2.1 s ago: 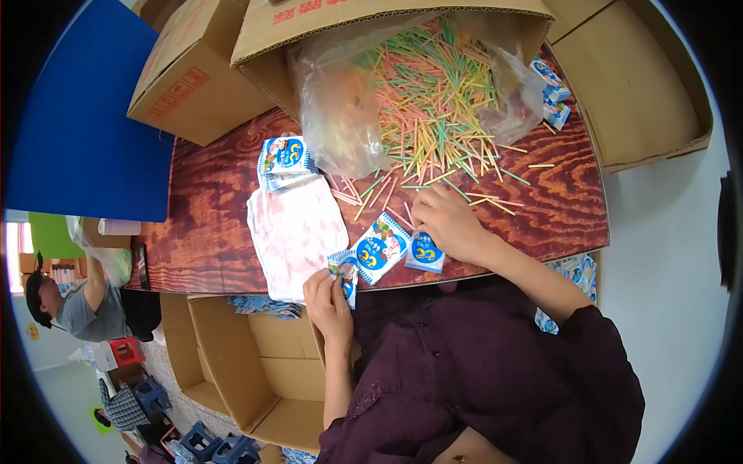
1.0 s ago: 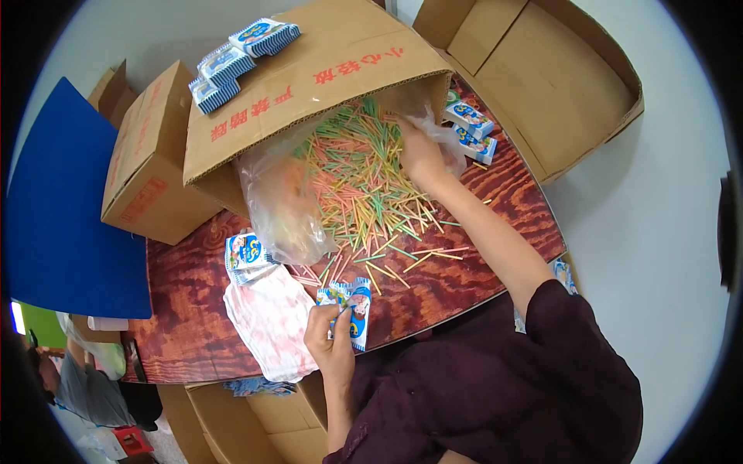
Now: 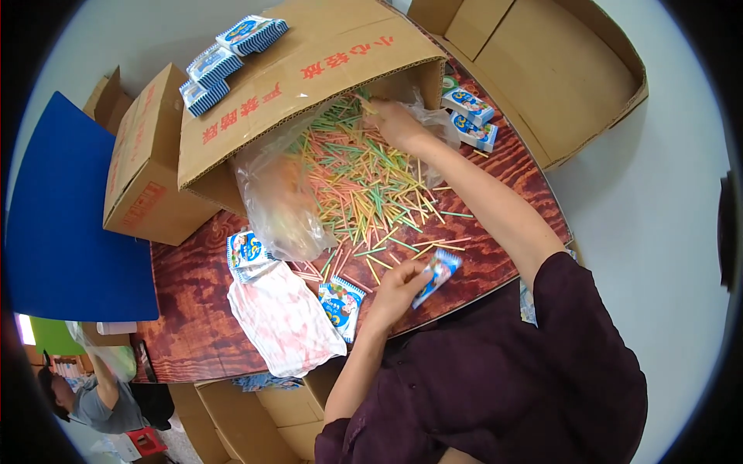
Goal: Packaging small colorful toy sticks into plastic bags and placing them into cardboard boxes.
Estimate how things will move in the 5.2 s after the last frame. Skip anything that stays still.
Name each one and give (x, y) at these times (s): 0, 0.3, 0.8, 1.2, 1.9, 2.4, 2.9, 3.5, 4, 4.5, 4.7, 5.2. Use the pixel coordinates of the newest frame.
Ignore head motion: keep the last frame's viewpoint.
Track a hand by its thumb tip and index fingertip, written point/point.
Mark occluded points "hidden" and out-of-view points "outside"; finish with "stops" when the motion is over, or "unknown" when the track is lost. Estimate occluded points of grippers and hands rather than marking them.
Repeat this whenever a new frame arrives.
blue and white printed pouch: (435, 277) (386, 240) (358, 287) (357, 289) (355, 275) (356, 266) (367, 284) (348, 291) (369, 298) (389, 299) (392, 295) (401, 295)
bunch of yellow and green sticks: (368, 108) (381, 132) (402, 149) (394, 240) (387, 253) (393, 260) (397, 263) (401, 267) (413, 246) (395, 250) (395, 260) (412, 271)
left hand: (425, 274)/(426, 276) (382, 241)/(384, 240) (358, 292)/(360, 289) (356, 294)/(359, 290) (353, 279)/(357, 273) (352, 274)/(356, 268) (364, 294)/(365, 288) (347, 298)/(349, 291) (359, 302)/(362, 299) (377, 302)/(378, 302) (381, 297)/(386, 297) (385, 299)/(388, 293)
right hand: (367, 117)/(365, 111) (373, 123)/(367, 127) (385, 136)/(383, 144) (370, 245)/(380, 243) (367, 258)/(375, 253) (374, 267)/(373, 255) (381, 276)/(379, 259) (386, 278)/(372, 239) (393, 251)/(390, 249) (388, 212)/(373, 223) (387, 224)/(374, 234) (411, 238)/(395, 245)

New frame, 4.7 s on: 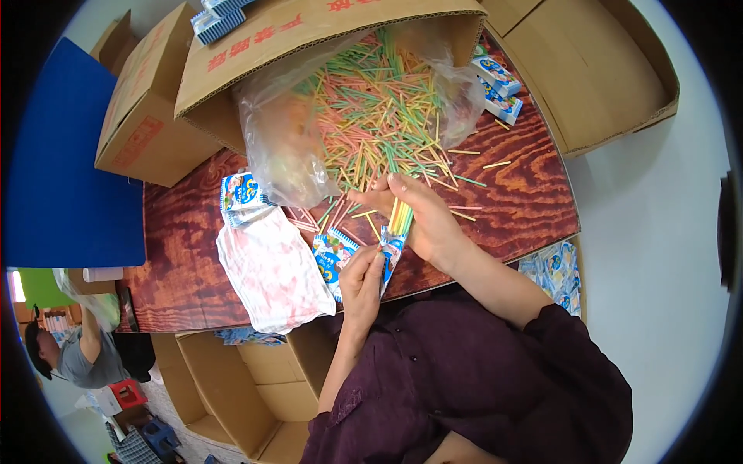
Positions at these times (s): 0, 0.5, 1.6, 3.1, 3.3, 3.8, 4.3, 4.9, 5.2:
blue and white printed pouch: (390, 255) (399, 257) (363, 260) (245, 227) stops
bunch of yellow and green sticks: (401, 216) (417, 231) hidden hidden hidden hidden hidden hidden hidden
left hand: (379, 256)/(385, 256) (383, 259)/(387, 252) (361, 268)/(358, 258) (227, 209)/(212, 209) (181, 254)/(167, 208) outside/(174, 460) outside/(159, 417) (181, 387)/(179, 373) (259, 204)/(248, 207)
right hand: (398, 175)/(381, 185) (421, 194)/(402, 200) (389, 269)/(364, 250) (316, 258)/(295, 238) (405, 210)/(388, 188) (495, 215)/(481, 195) (499, 232)/(487, 213) (476, 239)/(468, 215) (445, 255)/(433, 232)

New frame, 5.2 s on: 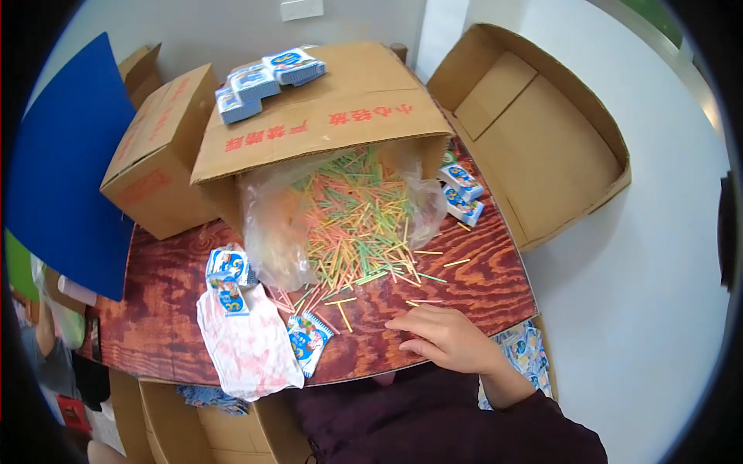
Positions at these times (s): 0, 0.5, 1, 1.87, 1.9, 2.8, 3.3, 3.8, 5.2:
bunch of mostly green sticks: hidden hidden hidden hidden hidden (362, 261) (362, 284) (364, 291) (395, 252)
left hand: (244, 283)/(232, 283) (249, 306)/(232, 315) (289, 257)/(276, 236) (318, 344)/(314, 331) (315, 346)/(311, 332) (330, 280)/(331, 262) (347, 291)/(339, 266) (365, 300)/(351, 269) (385, 324)/(387, 311)
right hand: (406, 343)/(395, 323) (369, 293)/(360, 282) (368, 172)/(370, 167) (385, 141)/(388, 126) (378, 145)/(381, 130) (353, 266)/(349, 262) (358, 283)/(353, 275) (349, 290)/(345, 272) (393, 223)/(385, 227)

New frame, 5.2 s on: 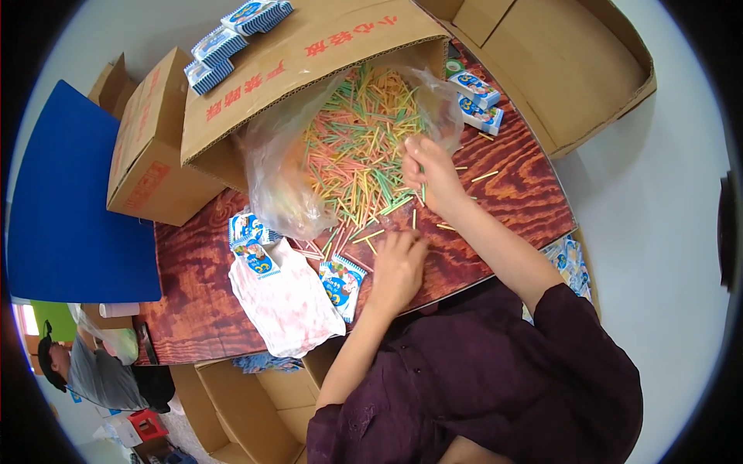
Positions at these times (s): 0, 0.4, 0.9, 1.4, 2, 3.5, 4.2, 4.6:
blue and white printed pouch: (340, 285) (340, 285) (340, 285) (340, 285) (334, 289) (342, 283) (384, 287) (384, 289)
bunch of mostly green sticks: (419, 174) (416, 222) (420, 226) (429, 220) (404, 243) (404, 232) (390, 239) (388, 248)
left hand: (421, 250)/(421, 237) (394, 246)/(389, 233) (393, 267)/(390, 256) (330, 286)/(328, 285) (336, 284)/(322, 285) (330, 281)/(333, 282) (370, 279)/(371, 274) (372, 280)/(373, 277)
right hand: (411, 145)/(404, 150) (395, 224)/(398, 215) (404, 233)/(402, 231) (415, 220)/(407, 224) (384, 252)/(384, 256) (383, 234)/(381, 235) (383, 199)/(368, 215) (382, 207)/(366, 225)

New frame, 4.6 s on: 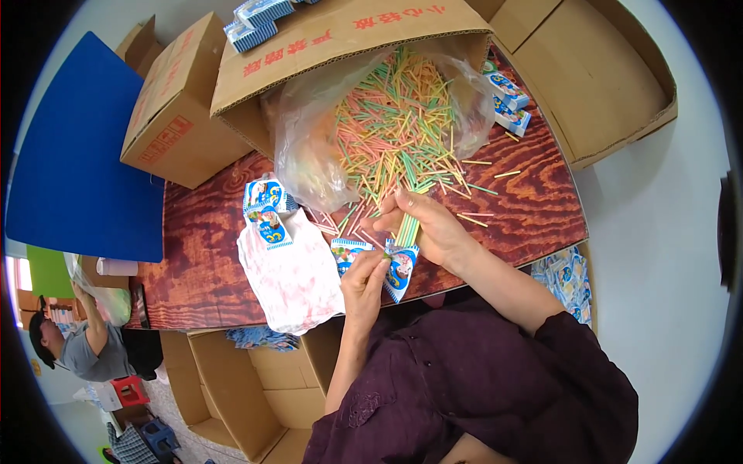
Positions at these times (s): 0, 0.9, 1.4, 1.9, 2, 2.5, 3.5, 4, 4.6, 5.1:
blue and white printed pouch: (399, 270) (386, 270) (394, 273) (400, 269) (403, 266) (362, 264) (276, 231) stops
blue and white printed pouch: (347, 254) (347, 254) (347, 254) (347, 254) (347, 254) (347, 254) (347, 254) (351, 263) (390, 266) (384, 242)
single pink stick: (476, 215) (476, 215) (456, 209) (415, 241) (403, 245) hidden hidden hidden hidden hidden
left hand: (384, 263)/(385, 260) (375, 274)/(379, 264) (378, 276)/(383, 267) (384, 274)/(389, 263) (385, 272)/(390, 262) (353, 266)/(356, 260) (347, 271)/(335, 269) (351, 282)/(348, 281) (376, 273)/(369, 276) (373, 259)/(372, 261)
right hand: (406, 188)/(387, 204) (470, 223)/(469, 208) (466, 208)/(461, 203) (430, 231)/(429, 219) (415, 243)/(415, 233) (381, 277)/(357, 239) (413, 262)/(406, 247) (369, 256)/(370, 250) (385, 251)/(390, 244) (338, 140)/(340, 139)

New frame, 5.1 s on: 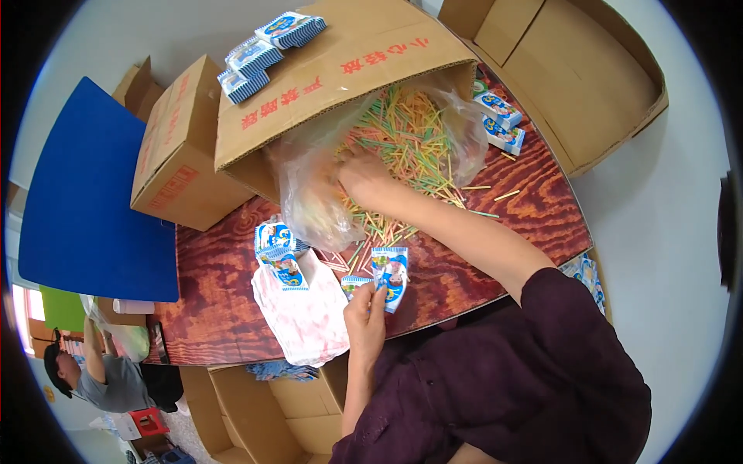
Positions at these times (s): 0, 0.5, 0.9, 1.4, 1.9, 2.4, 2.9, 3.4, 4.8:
blue and white printed pouch: (390, 277) (380, 294) (373, 287) (388, 288) (360, 304) (362, 300) (356, 255) (370, 256) (373, 278)
bunch of mostly pink sticks: hidden hidden hidden hidden hidden (377, 124) (399, 241) (427, 245) (432, 255)
left hand: (382, 291)/(382, 293) (369, 294)/(372, 294) (366, 287)/(369, 290) (375, 293)/(375, 296) (354, 308)/(357, 310) (359, 302)/(363, 306) (356, 268)/(361, 262) (363, 270)/(370, 264) (365, 290)/(372, 286)
right hand: (339, 180)/(340, 177) (338, 168)/(339, 156) (380, 275)/(381, 264) (329, 170)/(333, 164) (340, 153)/(341, 148) (366, 121)/(368, 129) (390, 247)/(397, 255) (409, 258)/(412, 258) (413, 257)/(414, 259)

